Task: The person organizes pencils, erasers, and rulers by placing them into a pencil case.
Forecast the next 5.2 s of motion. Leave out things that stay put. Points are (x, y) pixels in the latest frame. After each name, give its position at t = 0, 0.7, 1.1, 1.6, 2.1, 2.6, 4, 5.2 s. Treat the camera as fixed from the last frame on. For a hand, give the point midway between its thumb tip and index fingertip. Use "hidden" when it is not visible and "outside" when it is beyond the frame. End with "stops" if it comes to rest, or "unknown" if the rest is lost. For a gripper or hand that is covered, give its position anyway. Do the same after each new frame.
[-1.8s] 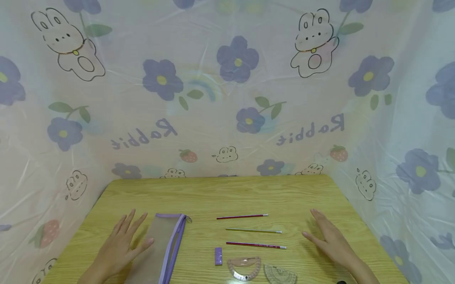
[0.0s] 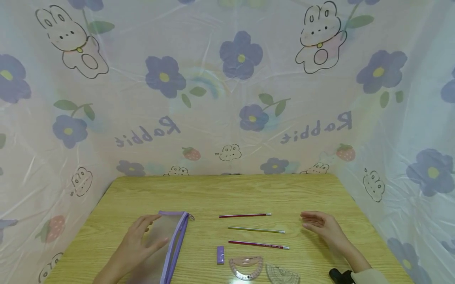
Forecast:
left hand: (165, 229) (170, 236) (173, 240) (175, 241) (175, 242) (175, 244) (178, 245) (178, 245)
right hand: (306, 220) (302, 219) (299, 217) (296, 216) (291, 215) (285, 214) (271, 213) (266, 216)

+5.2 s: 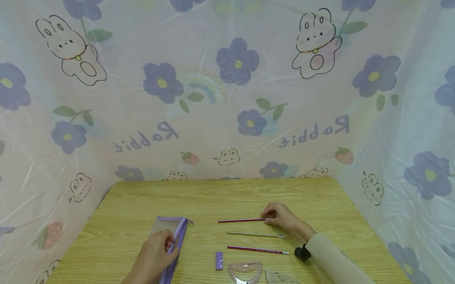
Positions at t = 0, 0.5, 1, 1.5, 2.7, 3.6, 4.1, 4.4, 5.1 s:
right hand: (265, 221) (266, 222) (266, 221) (267, 220) (272, 221) (274, 221) (275, 221) (275, 223) (270, 226)

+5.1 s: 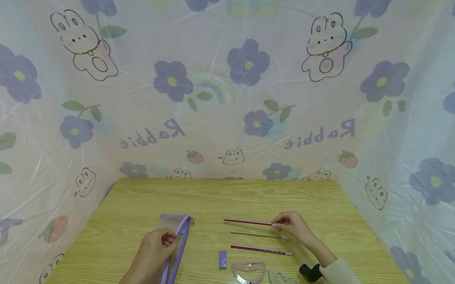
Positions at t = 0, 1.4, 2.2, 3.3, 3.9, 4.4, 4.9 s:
red and black pencil: (250, 222) (225, 227) (219, 226) (207, 228) (202, 229) (198, 230) (195, 230)
right hand: (274, 226) (248, 228) (243, 229) (229, 233) (223, 234) (218, 235) (215, 237)

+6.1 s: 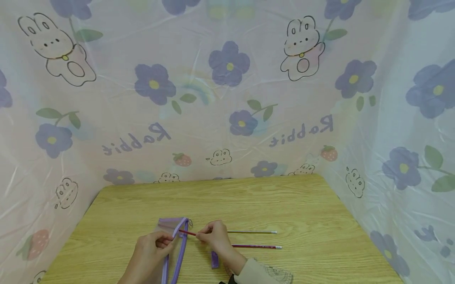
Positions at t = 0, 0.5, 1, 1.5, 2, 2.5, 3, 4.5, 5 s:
red and black pencil: (182, 231) (182, 231) (183, 230) (180, 231) (177, 234) (174, 236) (172, 238) hidden hidden
right hand: (198, 238) (197, 238) (198, 238) (195, 241) (191, 244) (187, 247) (183, 251) (175, 253) (180, 249)

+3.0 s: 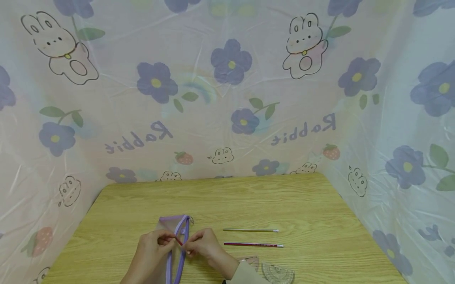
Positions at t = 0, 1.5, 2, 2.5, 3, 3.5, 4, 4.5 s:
right hand: (185, 249) (177, 251) (182, 247) (189, 243) (202, 236) (215, 228) (225, 224) (235, 221)

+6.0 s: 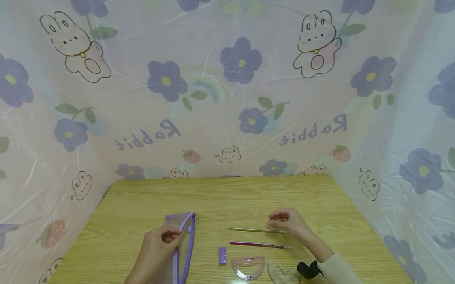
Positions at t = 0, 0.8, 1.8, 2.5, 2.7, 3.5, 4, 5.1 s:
right hand: (272, 221) (279, 226) (281, 231) (281, 233) (280, 232) (281, 229) stops

